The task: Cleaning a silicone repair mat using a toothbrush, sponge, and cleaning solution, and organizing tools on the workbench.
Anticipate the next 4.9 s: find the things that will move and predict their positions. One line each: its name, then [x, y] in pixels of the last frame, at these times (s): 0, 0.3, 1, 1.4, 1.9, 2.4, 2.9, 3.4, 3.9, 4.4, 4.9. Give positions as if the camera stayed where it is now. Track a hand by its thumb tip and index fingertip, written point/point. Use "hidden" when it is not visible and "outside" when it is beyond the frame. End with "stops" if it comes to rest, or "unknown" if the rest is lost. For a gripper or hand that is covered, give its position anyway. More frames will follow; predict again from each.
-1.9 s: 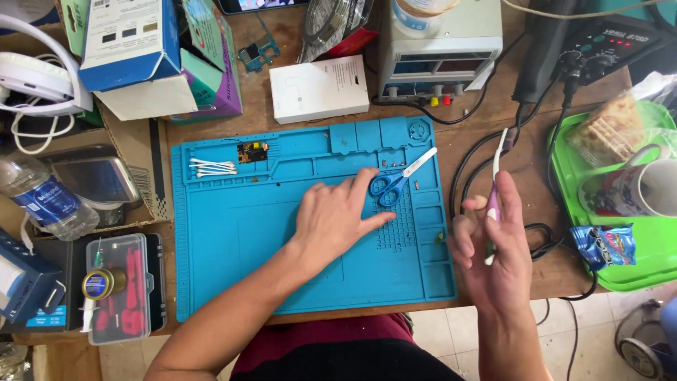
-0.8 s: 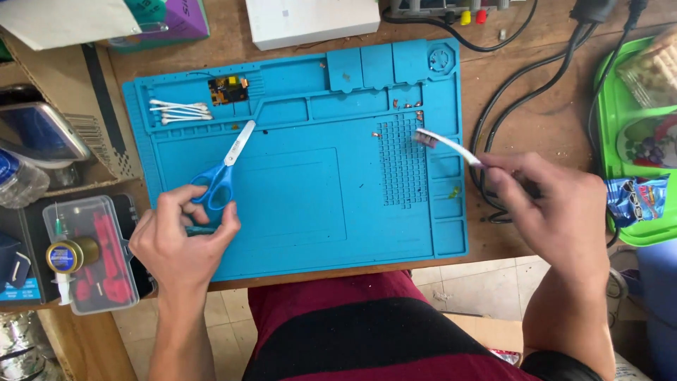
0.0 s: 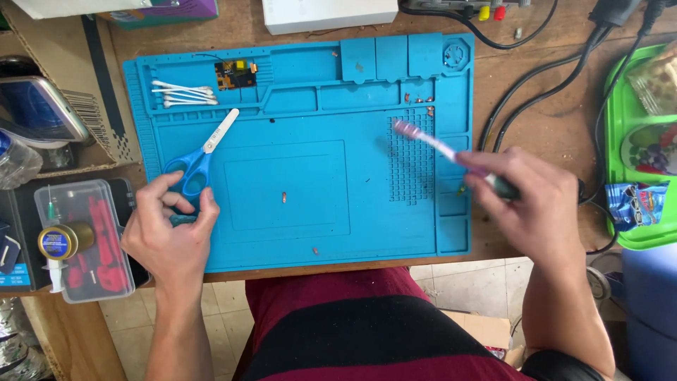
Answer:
purple and white toothbrush: [457, 159] [464, 183] [469, 107] [488, 104] [479, 118] [490, 111] [500, 127] [477, 151] [454, 181] [467, 171] [454, 188]
small teal circuit board: [182, 219] [189, 217] [312, 241] [314, 239] [319, 241] [327, 243] [331, 242] [330, 242] [313, 253] [310, 255] [306, 256]
left hand: [201, 185]/[176, 176] [208, 184]/[190, 177] [352, 225]/[348, 230] [355, 229]/[351, 230] [361, 231]/[359, 233] [365, 233]/[365, 235] [369, 230]/[368, 234] [366, 231]/[365, 233] [352, 244]/[348, 245] [345, 248]/[345, 246] [343, 247]/[340, 246]
right hand: [466, 177]/[462, 159] [481, 188]/[472, 170] [485, 112]/[477, 101] [505, 114]/[497, 99] [499, 127]/[487, 116] [502, 127]/[495, 105] [508, 147]/[506, 127] [488, 167]/[486, 155] [463, 199]/[459, 182] [475, 191]/[473, 175] [465, 205]/[462, 187]

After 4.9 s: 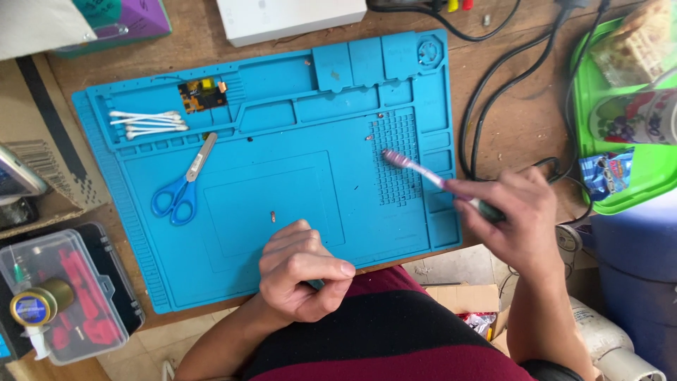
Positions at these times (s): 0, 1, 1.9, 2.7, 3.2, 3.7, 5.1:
purple and white toothbrush: [443, 185] [440, 177] [440, 150] [414, 166] [374, 235] [415, 202] [331, 243]
small teal circuit board: [314, 285] hidden hidden hidden hidden hidden [185, 285]
small copper-colored metal scrap: [273, 217] [273, 217] [273, 217] [273, 217] [273, 217] [273, 217] [282, 242]
left hand: [349, 270]/[346, 269] [337, 263]/[334, 251] [350, 253]/[345, 275] [294, 217]/[277, 225] [281, 244]/[281, 236] [286, 253]/[293, 225] [205, 252]/[217, 236]
right hand: [456, 201]/[450, 183] [448, 195]/[453, 177] [449, 169]/[447, 155] [427, 182]/[425, 166] [391, 242]/[381, 234] [426, 215]/[425, 200] [349, 243]/[331, 242]

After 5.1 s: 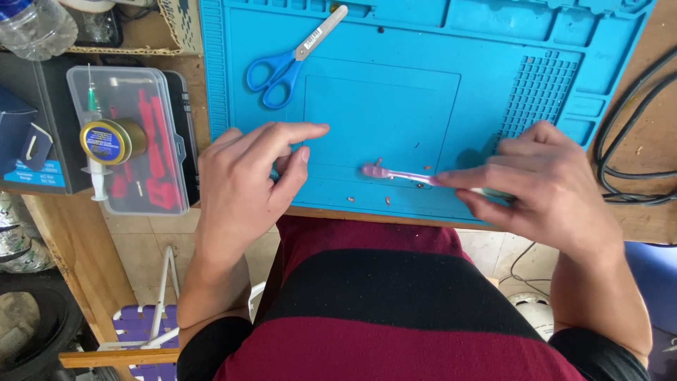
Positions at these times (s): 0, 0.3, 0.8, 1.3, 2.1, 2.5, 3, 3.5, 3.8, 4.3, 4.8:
purple and white toothbrush: [436, 181] [448, 159] [465, 140] [461, 79] [423, 158] [473, 91] [437, 175] [374, 73] [355, 171] [379, 186] [367, 187]
blue-handled scissors: [296, 57] [296, 57] [296, 57] [296, 57] [296, 57] [296, 57] [287, 56] [226, 61] [210, 82] [233, 90] [242, 86]
small teal circuit board: [275, 173] [249, 164] [256, 148] [254, 153] [244, 149] [235, 155] [222, 162] [207, 171] [195, 186] [215, 189] [225, 186]
small copper-colored metal scrap: [378, 163] [391, 173] [391, 173] [391, 173] [391, 173] [391, 173] hidden hidden hidden hidden hidden
left hand: [305, 144]/[324, 129] [278, 126]/[291, 118] [293, 114]/[299, 106] [290, 121]/[300, 115] [275, 114]/[282, 102] [305, 105]/[306, 84] [278, 86]/[261, 58] [213, 126]/[167, 76] [195, 142]/[162, 87] [219, 142]/[186, 98] [223, 144]/[192, 87]
right hand: [457, 188]/[438, 180] [466, 170]/[453, 160] [485, 158]/[473, 143] [478, 99]/[470, 75] [447, 179]/[425, 162] [488, 115]/[483, 88] [460, 193]/[438, 175] [401, 99]/[382, 71] [381, 190]/[350, 172] [405, 196]/[380, 184] [392, 206]/[362, 184]

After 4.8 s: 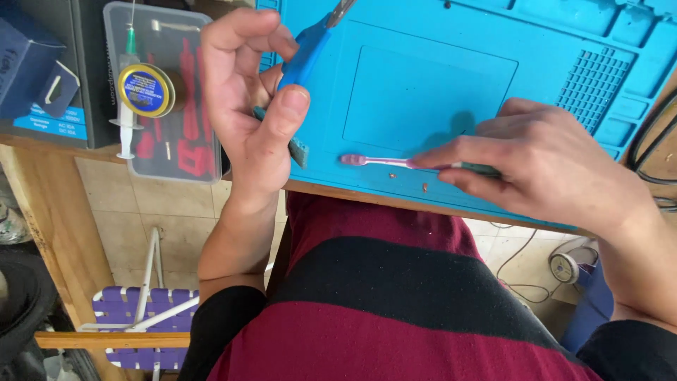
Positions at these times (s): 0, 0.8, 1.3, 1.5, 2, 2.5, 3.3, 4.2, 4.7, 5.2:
purple and white toothbrush: [417, 164] [389, 130] [497, 77] [514, 113] [508, 182] [539, 181] [551, 188] [524, 188] [474, 206] [499, 224]
blue-handled scissors: [323, 29] [314, 34] [314, 38] [320, 38] [327, 39] [374, 56] [367, 55] [350, 51] [343, 44] [343, 44]
small teal circuit board: [288, 142] [289, 144] [291, 142] [299, 143] [311, 143] [317, 118] [317, 120] stops
left hand: [297, 92]/[267, 24] [292, 92]/[263, 28] [293, 92]/[267, 34] [301, 91]/[275, 33] [310, 88]/[286, 34] [366, 89]/[348, 46] [364, 85]/[350, 43] [336, 81]/[351, 56] [356, 87]/[361, 76] [357, 90]/[362, 82]
right hand: [442, 185]/[412, 161] [423, 129]/[383, 132] [525, 88]/[497, 72] [549, 128]/[521, 112] [540, 205]/[512, 183] [548, 207]/[547, 189] [555, 214]/[560, 197] [533, 210]/[535, 183] [489, 222]/[483, 215] [512, 243]/[514, 230]

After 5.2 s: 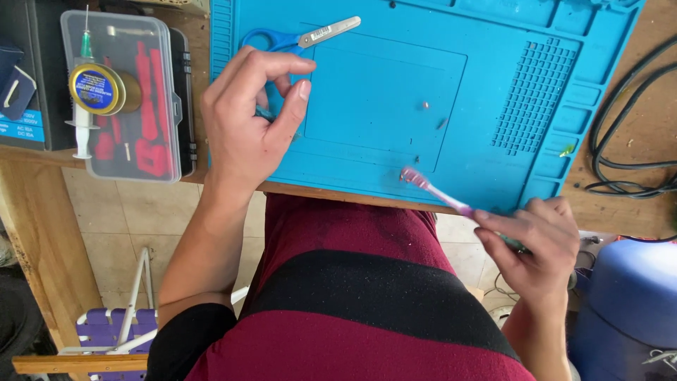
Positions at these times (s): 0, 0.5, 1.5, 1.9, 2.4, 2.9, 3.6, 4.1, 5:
purple and white toothbrush: [465, 212] [486, 201] [482, 188] [484, 175] [492, 163] [499, 161] [476, 158] [515, 131] [507, 137]
right hand: [479, 229]/[480, 216] [495, 216]/[494, 203] [503, 205]/[492, 192] [505, 190]/[497, 182] [508, 181]/[508, 169] [515, 178]/[516, 166] [496, 171]/[491, 163] [533, 149]/[534, 139] [525, 156]/[521, 147]

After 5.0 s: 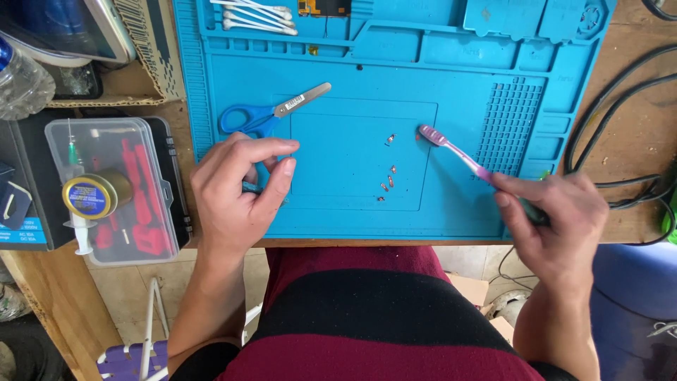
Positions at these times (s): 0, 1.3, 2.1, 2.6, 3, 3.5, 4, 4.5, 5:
purple and white toothbrush: [483, 174] [491, 183] [450, 206] [439, 214] [421, 204] [483, 149] [459, 172] [569, 140] [526, 157]
small teal circuit board: [252, 188] hidden hidden hidden [234, 216] [205, 206] [268, 189] [284, 182] [290, 180]
left hand: [291, 156]/[291, 145] [427, 146]/[419, 149] [353, 150]/[338, 148] [334, 143]/[326, 142] [195, 167]/[227, 142] [136, 144]/[213, 144] [288, 137]/[296, 125] [301, 141]/[305, 135] [307, 138]/[308, 132]
right hand: [501, 193]/[497, 182] [519, 200]/[503, 182] [466, 221]/[462, 207] [456, 231]/[458, 218] [437, 220]/[436, 208] [503, 192]/[511, 168] [488, 196]/[473, 174] [576, 186]/[584, 151] [543, 201]/[546, 167]

